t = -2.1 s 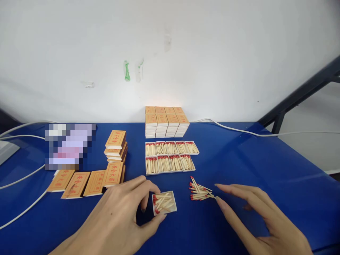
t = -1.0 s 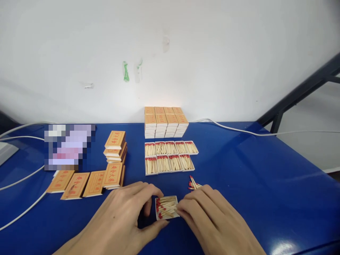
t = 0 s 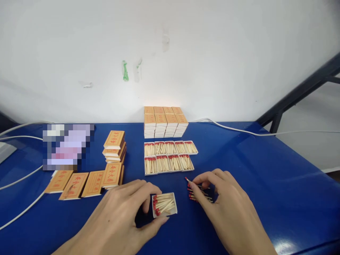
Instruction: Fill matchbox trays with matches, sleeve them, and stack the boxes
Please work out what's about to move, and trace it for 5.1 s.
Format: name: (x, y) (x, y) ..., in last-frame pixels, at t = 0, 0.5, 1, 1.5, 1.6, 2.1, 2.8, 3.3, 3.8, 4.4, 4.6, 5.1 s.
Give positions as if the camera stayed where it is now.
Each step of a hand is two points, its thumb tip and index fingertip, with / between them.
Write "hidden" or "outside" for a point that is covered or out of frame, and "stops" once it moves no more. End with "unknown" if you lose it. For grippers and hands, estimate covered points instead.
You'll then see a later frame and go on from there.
white matchbox tray: (165, 205) (165, 207) (165, 210) (166, 212) (166, 213) (167, 211) (167, 209) (167, 209) (167, 208) (167, 209) (169, 211) (169, 211)
small bunch of red-tipped matches: (192, 185) (171, 203) (167, 207) (168, 210) (167, 211) (168, 208) hidden hidden hidden hidden hidden hidden
bunch of red-tipped matches: (200, 192) (200, 192) (200, 192) (200, 192) (200, 192) (200, 192) (200, 192) (194, 193) (203, 185) (165, 211) (167, 211) (170, 210)
left hand: (158, 209)/(162, 201) (159, 211)/(160, 206) (159, 213)/(161, 208) (160, 218)/(156, 219) (161, 217)/(154, 221) (161, 219)/(159, 215) (159, 214)/(165, 204) (160, 216)/(166, 205) (161, 215)/(164, 204) (161, 216)/(162, 208) (161, 222)/(165, 197) (161, 209)/(161, 211)
right hand: (191, 181)/(194, 189) (178, 198)/(176, 206) (168, 204)/(166, 210) (169, 206)/(170, 217) (167, 207)/(169, 218) (177, 203)/(170, 214) (201, 196)/(197, 186) (193, 190)/(193, 195) (202, 183)/(202, 186) (172, 205)/(170, 209) (179, 206)/(173, 209) (182, 212)/(175, 218)

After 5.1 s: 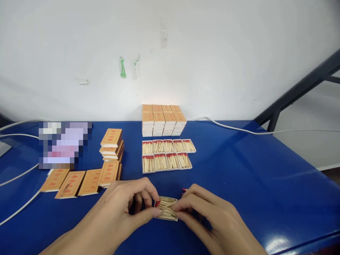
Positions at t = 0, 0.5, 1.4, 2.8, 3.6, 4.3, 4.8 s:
white matchbox tray: (166, 209) (164, 210) (159, 203) stops
few red-tipped matches: (185, 191) (185, 191) (185, 199) (159, 204) (161, 202) (161, 202) hidden
left hand: (159, 207)/(159, 209) (158, 220)/(159, 197) (153, 207)/(158, 199) (153, 213)/(154, 202) (155, 200)/(154, 210) (160, 209)/(160, 199) (156, 212)/(162, 197)
right hand: (180, 209)/(172, 216) (179, 207)/(170, 210) (190, 194)/(186, 203) (175, 198)/(168, 203) (170, 200)/(167, 206) (176, 207)/(170, 210) (175, 208)/(168, 210)

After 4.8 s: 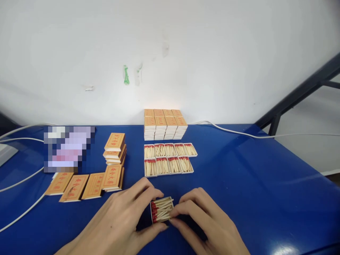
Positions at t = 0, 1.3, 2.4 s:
white matchbox tray: (162, 210) (168, 211) (171, 208)
left hand: (159, 217)/(164, 201) (153, 217)/(166, 200) (148, 220)/(163, 183)
right hand: (177, 213)/(171, 215) (173, 223)/(173, 191) (177, 219)/(173, 188)

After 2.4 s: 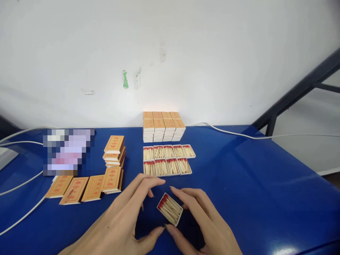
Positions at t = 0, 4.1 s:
white matchbox tray: (170, 209) (196, 170)

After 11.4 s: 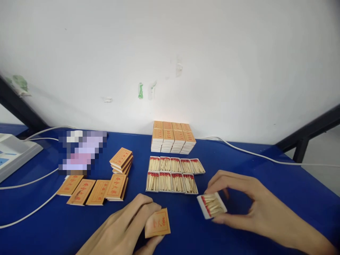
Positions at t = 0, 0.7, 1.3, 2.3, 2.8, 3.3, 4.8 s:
white matchbox tray: (212, 205) (187, 228) (186, 230) (172, 218) outside hidden (198, 140)
orange matchbox sleeve: (157, 223) (160, 226) (163, 233) (157, 214) (166, 251) hidden (198, 139)
left hand: (154, 229)/(164, 213) (157, 232)/(169, 215) (159, 238)/(171, 219) (156, 224)/(163, 199) outside/(166, 197) outside/(171, 205) outside/(173, 212)
right hand: (211, 215)/(210, 200) (191, 247)/(180, 217) (189, 245)/(179, 218) (167, 234)/(167, 205) outside/(157, 236) unknown

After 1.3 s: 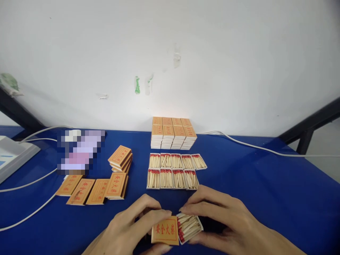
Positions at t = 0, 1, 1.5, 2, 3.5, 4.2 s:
white matchbox tray: (189, 227) (173, 216) outside hidden (199, 135) (198, 133)
orange matchbox sleeve: (165, 230) (158, 212) (168, 251) hidden (199, 134) (198, 133)
left hand: (161, 236)/(173, 216) (157, 222)/(164, 197) outside/(167, 195) outside/(172, 202) outside/(175, 209) outside/(178, 230)
right hand: (192, 241)/(180, 215) (169, 232)/(168, 203) outside/(158, 236) unknown

